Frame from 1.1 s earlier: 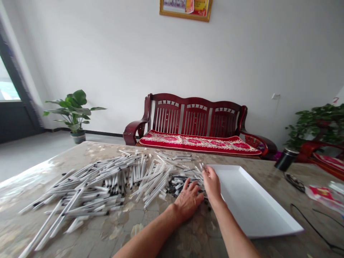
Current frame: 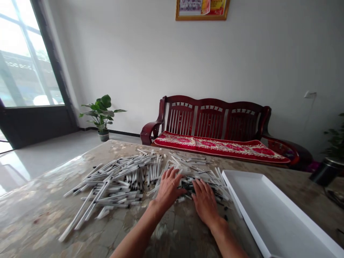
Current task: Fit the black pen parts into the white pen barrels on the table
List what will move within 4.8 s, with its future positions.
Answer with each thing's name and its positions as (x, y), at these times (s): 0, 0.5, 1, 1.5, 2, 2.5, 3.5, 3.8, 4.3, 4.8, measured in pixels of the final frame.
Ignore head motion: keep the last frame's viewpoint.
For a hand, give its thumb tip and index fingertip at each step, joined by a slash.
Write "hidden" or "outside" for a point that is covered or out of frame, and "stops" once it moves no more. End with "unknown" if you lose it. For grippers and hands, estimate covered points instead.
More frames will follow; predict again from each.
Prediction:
white pen barrel: hidden hidden (143, 172) (179, 170) (179, 183) (182, 185) stops
pile of black pen parts: (193, 186) (200, 185) stops
left hand: (181, 189)/(182, 178) (147, 181)/(152, 176) (137, 175)/(140, 169) (177, 181)/(176, 174) (186, 186)/(184, 184) (185, 186)/(184, 184) (184, 184)/(182, 184) stops
right hand: (196, 194)/(191, 181) (182, 206)/(176, 193) (191, 197)/(185, 190) (195, 190)/(192, 181) (193, 190)/(190, 188) (195, 188)/(193, 193) (195, 186)/(192, 188) (197, 185)/(193, 188) (196, 186)/(192, 189) (195, 186)/(191, 185)

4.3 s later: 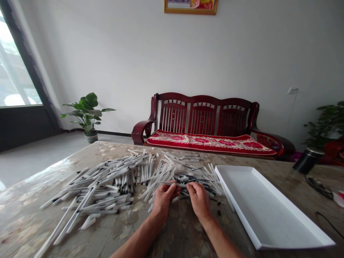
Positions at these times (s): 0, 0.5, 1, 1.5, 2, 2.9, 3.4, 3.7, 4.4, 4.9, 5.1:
white pen barrel: (176, 185) (175, 185) (169, 184) (174, 184) (157, 177) hidden hidden hidden hidden hidden hidden
left hand: (178, 183)/(175, 183) (176, 182)/(174, 183) (173, 181)/(171, 183) (176, 182)/(174, 183) (159, 174)/(160, 177) (144, 177)/(143, 175) (142, 179)/(142, 177) (135, 174)/(134, 174) (176, 187)/(177, 185) (179, 192)/(184, 187) (181, 191)/(182, 192)
right hand: (189, 184)/(186, 187) (188, 184)/(185, 183) (191, 183)/(188, 183) (188, 184)/(186, 185) (202, 180)/(200, 181) (204, 183)/(200, 180) (203, 184)/(198, 183) (203, 183)/(198, 183) (200, 178)/(198, 177) (192, 182)/(191, 187) (191, 182)/(191, 187)

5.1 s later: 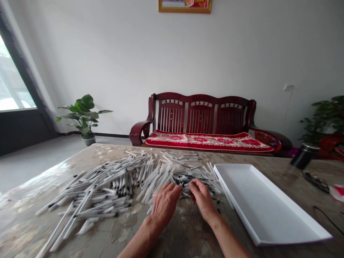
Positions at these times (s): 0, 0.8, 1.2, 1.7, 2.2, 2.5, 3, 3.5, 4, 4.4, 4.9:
white pen barrel: (183, 186) (172, 183) (174, 184) (172, 183) (172, 184) (172, 184) (172, 184) (172, 185) (172, 184) (166, 183) (153, 178)
left hand: (180, 191)/(181, 192) (171, 180)/(168, 181) (172, 181)/(168, 182) (171, 181)/(167, 183) (170, 181)/(167, 183) (171, 181)/(167, 183) (171, 181)/(167, 183) (171, 181)/(167, 183) (170, 181)/(166, 183) (166, 179)/(164, 181) (156, 175)/(154, 177)
right hand: (190, 182)/(190, 187) (190, 184)/(188, 195) (188, 186)/(186, 193) (186, 184)/(185, 194) (186, 184)/(183, 188) (185, 186)/(183, 186) (186, 184)/(184, 185) (186, 184)/(183, 190) (185, 185)/(182, 187) (188, 186)/(185, 182) (196, 181)/(194, 183)

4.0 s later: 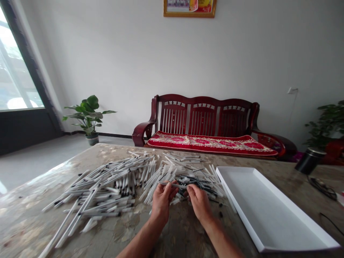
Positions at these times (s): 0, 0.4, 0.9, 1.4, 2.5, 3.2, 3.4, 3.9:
white pen barrel: (174, 186) (168, 184) (156, 178) (153, 168) hidden hidden hidden hidden
white pen barrel: hidden hidden hidden hidden hidden (177, 174) (182, 182) (177, 188)
left hand: (172, 182)/(169, 184) (168, 180)/(166, 182) (158, 175)/(157, 178) (152, 174)/(152, 172) (132, 182)/(134, 180) (178, 188)/(177, 185) (189, 196)/(187, 197) (182, 189)/(181, 188)
right hand: (188, 187)/(184, 189) (190, 188)/(187, 184) (198, 183)/(196, 185) (202, 184)/(201, 185) (201, 185)/(199, 184) (194, 187)/(189, 183) (188, 192)/(183, 186) (187, 191)/(182, 190)

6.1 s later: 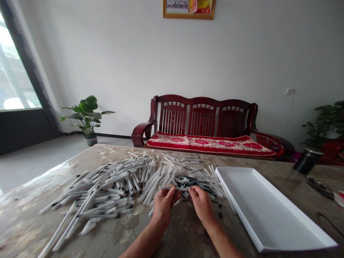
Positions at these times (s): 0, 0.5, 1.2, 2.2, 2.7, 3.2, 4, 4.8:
white pen barrel: (174, 188) (174, 189) (169, 187) (166, 186) hidden hidden hidden hidden
left hand: (177, 187)/(173, 187) (177, 186)/(173, 188) (173, 185)/(169, 187) (165, 180)/(167, 186) (139, 176)/(141, 173) (132, 184)/(132, 179) (182, 190)/(180, 188) (178, 186)/(175, 187)
right hand: (189, 187)/(186, 191) (188, 187)/(185, 192) (194, 186)/(191, 182) (206, 184)/(204, 181) (203, 187)/(200, 184) (203, 186)/(198, 185) (188, 189)/(186, 197) (189, 188)/(187, 192)

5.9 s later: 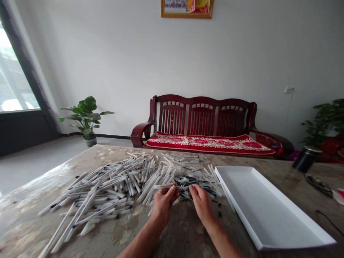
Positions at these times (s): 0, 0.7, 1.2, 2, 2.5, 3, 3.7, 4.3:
white pen barrel: (169, 186) (169, 187) (167, 186) (156, 185) (172, 188) (159, 176) hidden hidden
left hand: (177, 186)/(174, 185) (177, 186)/(174, 185) (175, 184)/(172, 185) (166, 180)/(164, 182) (173, 184)/(175, 181) (160, 176)/(163, 180) (174, 187)/(175, 179) (138, 177)/(138, 172)
right hand: (190, 186)/(187, 189) (190, 186)/(187, 186) (194, 186)/(191, 183) (208, 181)/(206, 180) (186, 189)/(184, 198) (188, 187)/(186, 191) (187, 191)/(184, 191) (191, 190)/(188, 186)

